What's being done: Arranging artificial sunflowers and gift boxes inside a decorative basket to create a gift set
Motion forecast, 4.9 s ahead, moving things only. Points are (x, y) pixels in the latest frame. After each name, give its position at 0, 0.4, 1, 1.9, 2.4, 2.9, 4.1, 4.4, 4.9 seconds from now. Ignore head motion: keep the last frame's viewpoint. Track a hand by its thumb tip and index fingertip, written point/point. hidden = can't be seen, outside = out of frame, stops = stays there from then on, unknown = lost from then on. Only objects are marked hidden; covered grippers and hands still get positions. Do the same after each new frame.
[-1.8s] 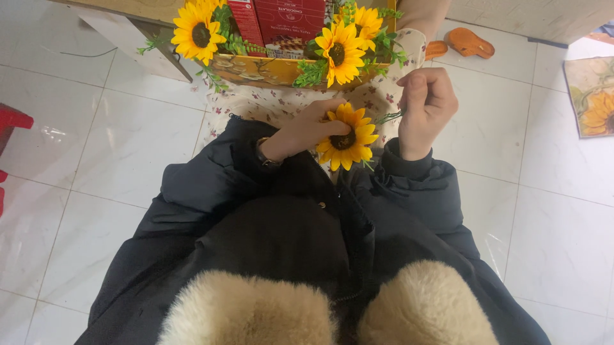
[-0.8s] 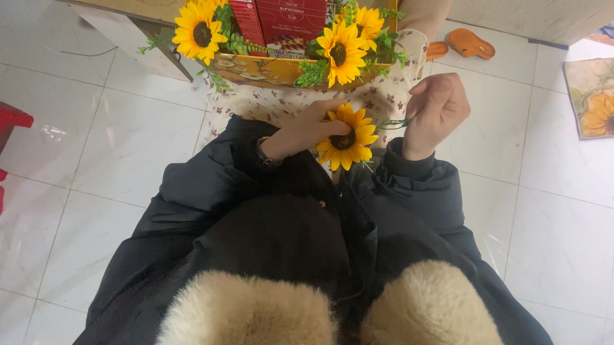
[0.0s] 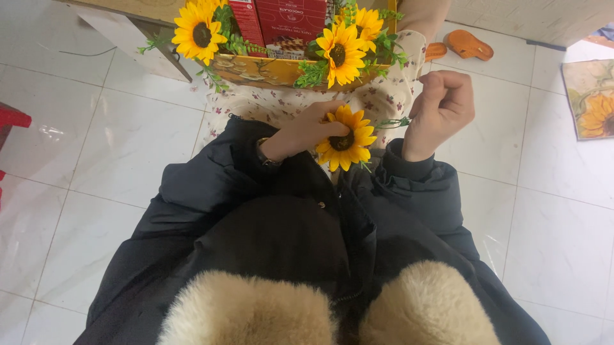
artificial sunflower with green sprig: (344, 139) (344, 139) (341, 104) (356, 109) (356, 106) (338, 109) (356, 106) (353, 106) (340, 113)
left hand: (345, 130)/(351, 125) (345, 130)/(351, 124) (336, 93)/(336, 89) (347, 118)/(339, 91) (345, 114)/(343, 88) (336, 91)/(329, 98) (347, 121)/(344, 87) (347, 119)/(345, 87) (339, 98)/(334, 105)
right hand: (438, 73)/(431, 80) (438, 71)/(425, 86) (383, 84)/(381, 81) (366, 94)/(370, 102) (376, 92)/(372, 105) (340, 121)/(349, 95) (371, 91)/(369, 88) (366, 94)/(366, 89) (346, 110)/(352, 97)

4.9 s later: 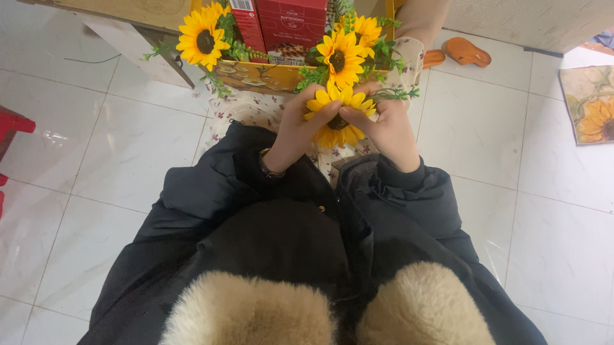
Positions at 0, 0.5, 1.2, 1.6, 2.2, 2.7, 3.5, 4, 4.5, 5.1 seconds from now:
artificial sunflower with green sprig: (339, 117) (340, 119) (345, 108) (346, 103) (340, 103) (342, 100) (333, 108) (334, 115) (340, 115) (347, 112)
left hand: (337, 102)/(332, 109) (338, 105)/(331, 115) (340, 103)/(337, 91) (343, 115)/(338, 86) (340, 121)/(333, 83) (338, 109)/(334, 84) (327, 93)/(322, 109) (336, 101)/(319, 116) (339, 105)/(329, 115) (344, 120)/(343, 103)
right hand: (344, 114)/(350, 101) (344, 109)/(352, 114) (358, 99)/(359, 95) (355, 102)/(363, 84) (344, 116)/(353, 86) (355, 100)/(356, 82) (345, 116)/(355, 99) (343, 111)/(348, 97) (351, 101)/(354, 102) (366, 91)/(361, 90)

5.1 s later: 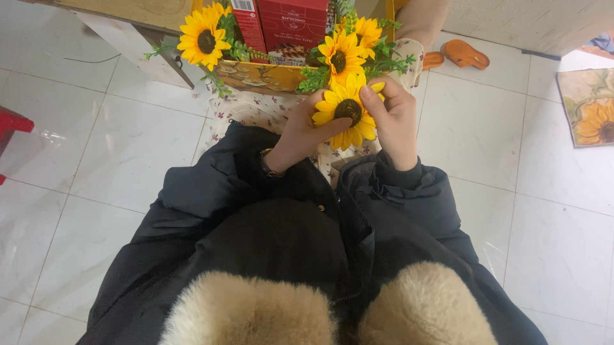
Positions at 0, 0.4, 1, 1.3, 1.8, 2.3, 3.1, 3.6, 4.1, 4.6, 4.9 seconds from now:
artificial sunflower with green sprig: (348, 112) (350, 112) (351, 110) (349, 114) (349, 114) (341, 107) (350, 111) (351, 113) (351, 114) (347, 106) (338, 99)
left hand: (346, 121)/(344, 103) (347, 116)/(345, 110) (331, 105)/(336, 117) (344, 112)/(346, 107) (346, 122)/(344, 101) (341, 113)/(339, 98) (345, 116)/(346, 99) (344, 119)/(342, 99) (346, 121)/(345, 102) (345, 119)/(341, 98) (337, 112)/(332, 85)
right hand: (367, 91)/(362, 91) (369, 88)/(369, 88) (380, 82)/(372, 82) (372, 86)/(371, 82) (371, 88)/(369, 83) (343, 116)/(354, 81) (363, 90)/(364, 90) (366, 89)/(365, 92) (368, 90)/(367, 93) (366, 94)/(371, 83) (375, 88)/(378, 81)

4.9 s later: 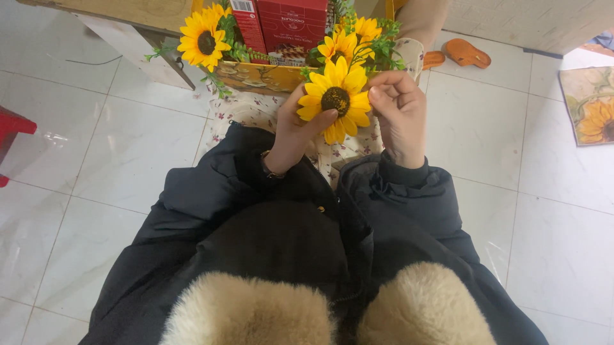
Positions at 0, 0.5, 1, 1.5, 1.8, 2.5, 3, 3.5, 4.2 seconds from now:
artificial sunflower with green sprig: (336, 101) (328, 96) (324, 95) (342, 95) (352, 84) (386, 70) (363, 81) (329, 99) (320, 104)
left hand: (335, 113)/(330, 87) (326, 111)/(315, 78) (317, 107)/(308, 78) (300, 100)/(319, 85) (312, 105)/(324, 93) (332, 110)/(340, 111) (330, 106)/(336, 92) (314, 114)/(318, 104) (311, 121)/(311, 107)
right hand: (373, 89)/(376, 82) (379, 83)/(382, 76) (352, 108)/(352, 92) (345, 119)/(347, 100) (351, 113)/(354, 96) (364, 97)/(364, 81) (351, 104)/(351, 98) (348, 118)/(366, 130) (346, 126)/(341, 120)

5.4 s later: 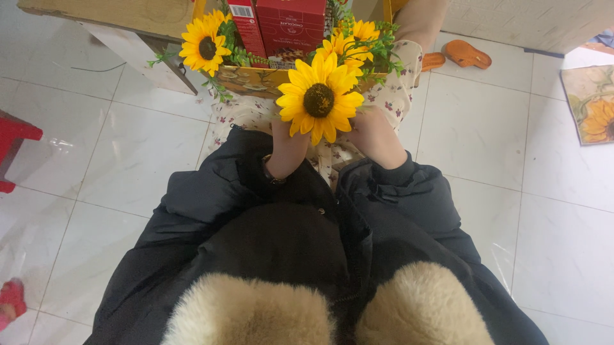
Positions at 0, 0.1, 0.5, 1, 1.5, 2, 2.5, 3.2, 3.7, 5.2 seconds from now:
artificial sunflower with green sprig: (319, 100) (319, 100) (319, 99) (336, 107) (337, 114) (332, 113) (329, 113) (326, 112) (325, 111) (336, 111)
left hand: (310, 122)/(307, 106) (311, 121)/(308, 106) (312, 119)/(312, 107) (321, 119)/(325, 112) (333, 135)/(333, 112) (326, 134)/(325, 113) (321, 129)/(319, 107) (318, 128)/(311, 105) (316, 126)/(313, 115) (320, 127)/(326, 117)
right hand: (340, 123)/(352, 128) (339, 125)/(347, 124) (339, 127)/(344, 124) (377, 126)/(357, 80) (360, 103)/(361, 96) (358, 106)/(360, 100) (358, 105)/(358, 100) (359, 100)/(357, 98) (362, 97)/(358, 99) (370, 96)/(366, 96)

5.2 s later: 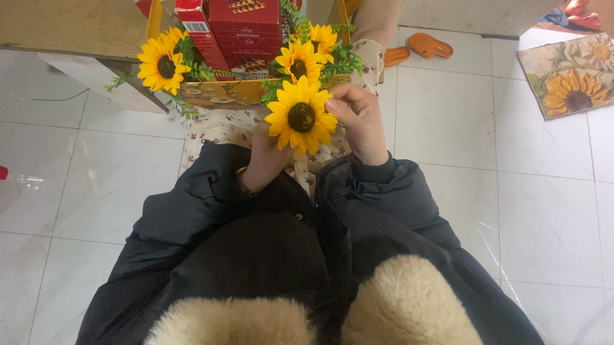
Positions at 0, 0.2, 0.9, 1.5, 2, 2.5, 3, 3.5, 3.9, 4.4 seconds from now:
left hand: (289, 133)/(293, 123) (290, 135)/(294, 123) (295, 139)/(298, 125) (300, 141)/(301, 121) (301, 136)/(301, 122) (302, 134)/(297, 113) (305, 134)/(303, 113) (301, 131)/(306, 117) stops
right hand: (330, 100)/(327, 100) (331, 100)/(328, 101) (335, 102)/(332, 104) (343, 85)/(334, 62) (318, 99)/(320, 84) (323, 91)/(322, 91) (337, 83)/(333, 83) (340, 83)/(337, 83) (346, 82)/(342, 78) (347, 83)/(343, 78)

